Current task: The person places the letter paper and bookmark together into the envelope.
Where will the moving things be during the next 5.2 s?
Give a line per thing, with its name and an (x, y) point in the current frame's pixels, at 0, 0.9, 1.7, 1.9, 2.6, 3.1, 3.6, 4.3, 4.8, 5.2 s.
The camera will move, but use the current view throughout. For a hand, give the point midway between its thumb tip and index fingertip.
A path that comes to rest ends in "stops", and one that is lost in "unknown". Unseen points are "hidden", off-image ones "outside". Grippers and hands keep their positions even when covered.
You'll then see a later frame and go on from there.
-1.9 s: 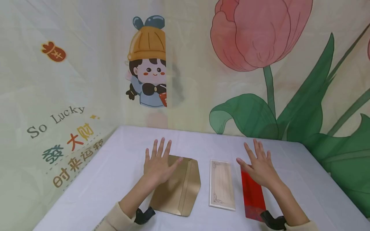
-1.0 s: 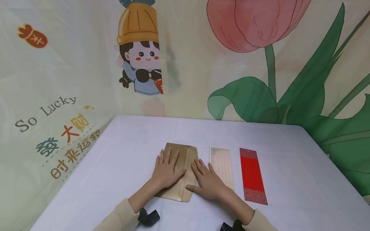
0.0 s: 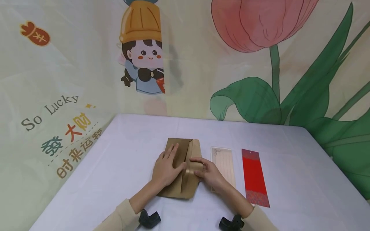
folded cream letter paper: (223, 168) (223, 168) (222, 169) (222, 169) (219, 168) (214, 171) (199, 167) (192, 169) (188, 171) (186, 172)
right hand: (191, 166) (220, 162) (217, 162) (218, 162) (216, 163) (211, 166) (202, 163) (191, 166) (186, 170) (186, 171)

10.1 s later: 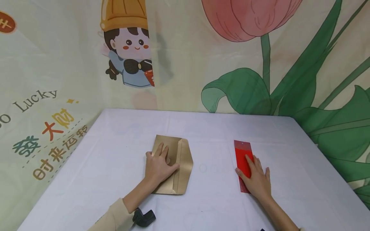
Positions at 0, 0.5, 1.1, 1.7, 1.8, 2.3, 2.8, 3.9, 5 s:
red bookmark: (246, 166) (248, 166) (247, 168) (191, 162) (187, 164) (185, 166) (182, 167) (176, 169) hidden
right hand: (242, 164) (244, 164) (245, 167) (194, 159) (190, 162) (188, 164) (183, 164) (177, 165) (175, 161)

